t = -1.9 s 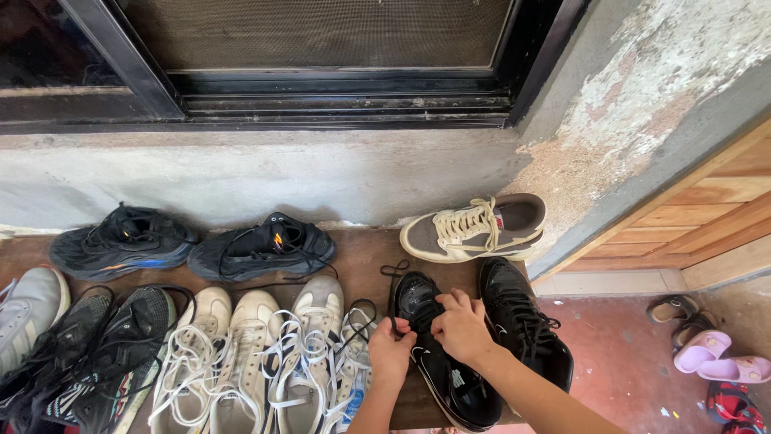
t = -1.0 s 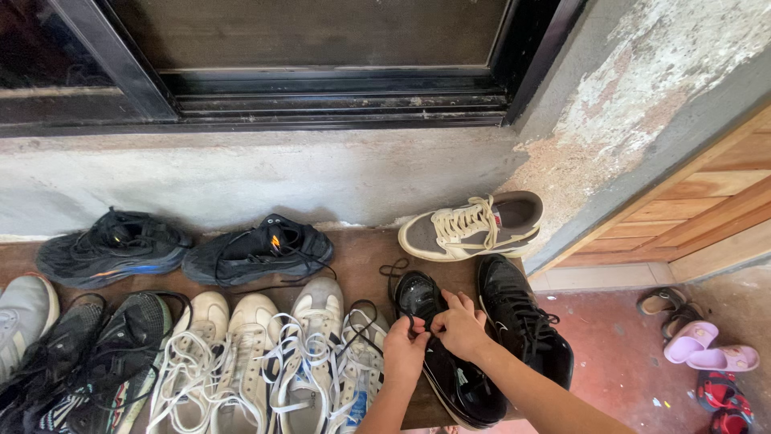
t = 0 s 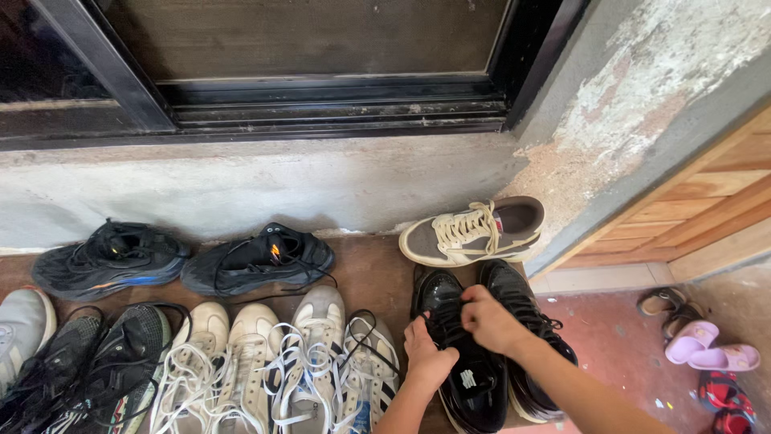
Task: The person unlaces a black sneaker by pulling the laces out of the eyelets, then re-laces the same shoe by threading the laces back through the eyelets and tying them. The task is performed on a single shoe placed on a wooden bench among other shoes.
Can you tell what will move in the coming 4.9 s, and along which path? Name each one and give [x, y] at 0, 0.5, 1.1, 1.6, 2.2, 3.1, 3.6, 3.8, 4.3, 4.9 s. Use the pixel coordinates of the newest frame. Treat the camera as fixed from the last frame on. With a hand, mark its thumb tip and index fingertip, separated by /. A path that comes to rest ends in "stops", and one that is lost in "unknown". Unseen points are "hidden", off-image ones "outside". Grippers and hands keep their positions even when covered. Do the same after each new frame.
black sneaker with white swoosh: [459, 352] [458, 350] [465, 349] [472, 353] [471, 361] [472, 371] [480, 369] [473, 370] [481, 371] [492, 376]
black shoelace: [451, 321] [463, 297] [489, 312] [490, 301] [538, 304] [483, 334] [483, 344] [479, 346] [481, 343] [489, 344]
left hand: [455, 353]/[424, 312] [449, 299]/[449, 293] [465, 308]/[451, 269] [483, 282]/[482, 278] [451, 364]/[420, 322] [452, 360]/[434, 342] [466, 342]/[460, 342] [456, 341]/[456, 340] [450, 349]/[449, 343] [478, 378]/[460, 356]
right hand: [472, 328]/[469, 327] [526, 279]/[526, 278] [527, 309]/[522, 309] [532, 295]/[529, 295] [680, 205]/[672, 203] [523, 318]/[523, 316] [518, 377]/[523, 372] [517, 375]/[521, 372] [515, 375]/[521, 372] [524, 355]/[530, 352]

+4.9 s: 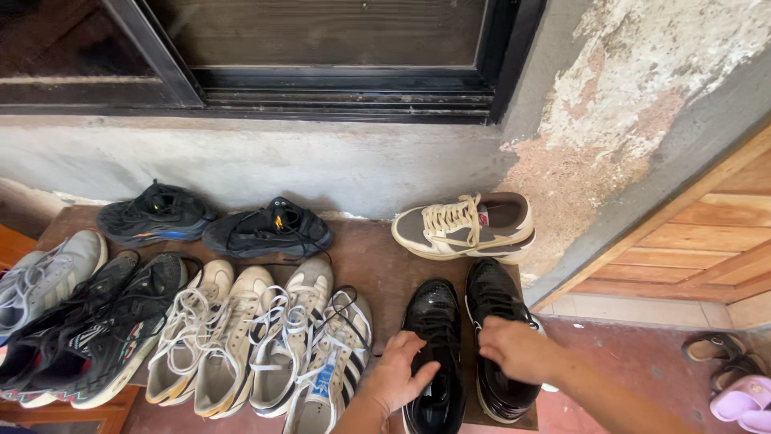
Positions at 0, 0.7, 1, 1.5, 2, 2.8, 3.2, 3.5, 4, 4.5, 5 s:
black shoelace: [451, 335] [454, 346] [449, 343] [444, 336] [445, 332] [464, 332] [447, 337] [415, 314] [372, 294] [396, 300] [434, 318]
left hand: [434, 365]/[423, 342] [425, 356]/[407, 332] [422, 335]/[421, 331] [417, 332]/[415, 327] [442, 357]/[421, 341] [434, 341]/[428, 339] [424, 348]/[421, 350] [437, 331]/[428, 289] [378, 287]/[389, 254] [377, 331]/[357, 274] [339, 218]/[337, 219]
right hand: [482, 352]/[490, 351] [511, 359]/[513, 354] [491, 354]/[494, 348] [473, 340]/[476, 336] [488, 321]/[490, 328] [509, 303]/[503, 294] [473, 338]/[476, 338] [421, 312]/[420, 324] [416, 314]/[409, 290] [383, 277]/[378, 241] [551, 223]/[546, 215]

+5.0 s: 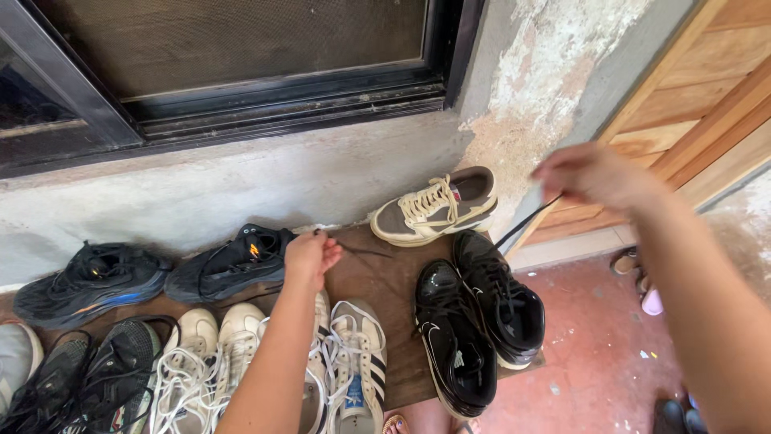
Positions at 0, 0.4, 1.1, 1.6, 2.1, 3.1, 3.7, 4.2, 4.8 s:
black sneaker with white swoosh: [453, 339] [452, 335] [436, 330] [434, 332] [430, 333] [426, 330] [419, 333] [441, 326] [443, 328]
black shoelace: [455, 294] [455, 298] [445, 305] [443, 304] [437, 312] [417, 331] [400, 345] [420, 376] [420, 294]
left hand: [329, 230]/[326, 232] [460, 354]/[437, 310] [443, 332]/[441, 324] [441, 330]/[442, 327] [429, 327]/[431, 325] [437, 333]/[436, 325] [397, 345]/[412, 360] [386, 386]/[377, 378] [419, 300]/[417, 289]
right hand: [540, 182]/[531, 178] [653, 135]/[642, 128] [459, 316]/[458, 315] [453, 323]/[451, 311] [441, 345]/[444, 308] [392, 367]/[375, 347] [456, 331]/[450, 305] [454, 321]/[449, 307] [428, 286]/[421, 278]

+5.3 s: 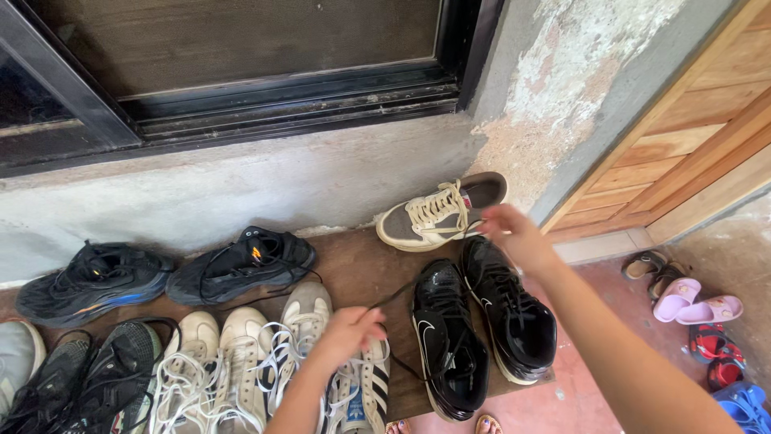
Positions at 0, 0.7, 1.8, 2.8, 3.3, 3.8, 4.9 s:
black shoelace: [410, 285] [430, 315] [432, 314] [444, 315] [447, 310] [465, 313] [462, 302]
left hand: [374, 313]/[381, 323] [427, 306]/[429, 309] [434, 319]/[427, 330] [444, 346]/[417, 310] [438, 267]/[438, 253] [448, 338]/[428, 286] [434, 332]/[425, 307]
right hand: [488, 223]/[487, 215] [435, 310]/[439, 307] [444, 336]/[439, 322] [480, 308]/[480, 309] [469, 352]/[470, 351] [554, 303]/[550, 303] [526, 311]/[517, 311]

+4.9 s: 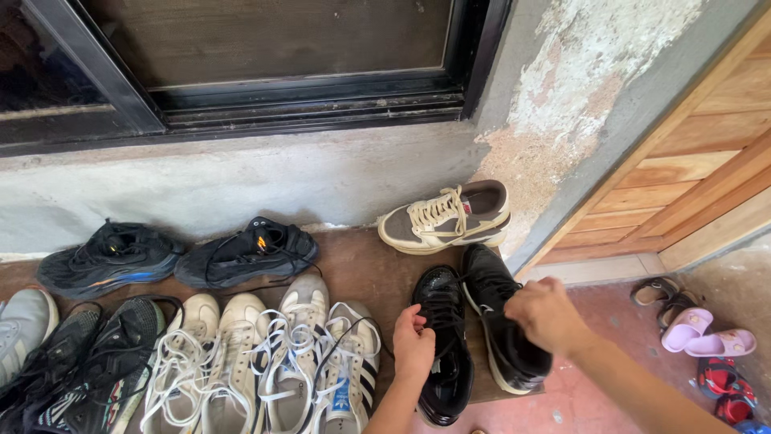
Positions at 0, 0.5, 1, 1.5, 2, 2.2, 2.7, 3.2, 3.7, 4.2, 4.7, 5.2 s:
black shoelace: [455, 301] [491, 297] [491, 269] [482, 279] [489, 305] [489, 335] [486, 331] [455, 298] [447, 318] [455, 327] [455, 331] [444, 336]
left hand: [428, 331]/[421, 307] [479, 281]/[481, 276] [455, 264]/[458, 259] [439, 316]/[438, 304] [448, 334]/[449, 334] [447, 350]/[446, 342] [457, 326]/[448, 328] [350, 232]/[350, 230] [423, 333]/[423, 335] [450, 351]/[448, 338] [450, 349]/[449, 341] [436, 349]/[438, 346]
right hand: [517, 314]/[508, 313] [542, 272]/[547, 278] [603, 283]/[610, 294] [595, 265]/[581, 270] [620, 221]/[614, 225] [574, 260]/[562, 260] [586, 313]/[571, 311] [677, 258]/[664, 260] [488, 321]/[486, 323] [464, 333]/[468, 335] [463, 344]/[462, 342] [460, 352]/[463, 326]

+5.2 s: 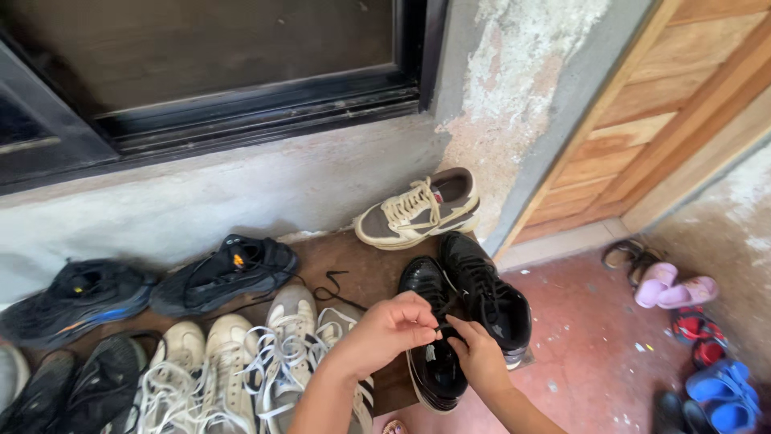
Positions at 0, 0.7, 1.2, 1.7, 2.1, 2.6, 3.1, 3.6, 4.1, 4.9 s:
black shoelace: [436, 325] [414, 358] [479, 311] [422, 302] [413, 304] [414, 307] [422, 314] [419, 312] [417, 315] [427, 314]
left hand: [430, 339]/[432, 335] [423, 350]/[408, 329] [411, 327]/[415, 307] [420, 303]/[418, 295] [409, 298]/[407, 287] [381, 333]/[380, 334] [421, 341]/[419, 336] [420, 320]/[419, 321] [418, 321]/[415, 325] [427, 308]/[418, 292]
right hand: [454, 341]/[453, 316] [424, 405]/[443, 401] [569, 231]/[562, 245] [437, 299]/[429, 294] [419, 305]/[415, 303] [453, 288]/[445, 254] [425, 278]/[415, 274] [441, 333]/[434, 323] [436, 336]/[430, 325] [442, 342]/[440, 338]

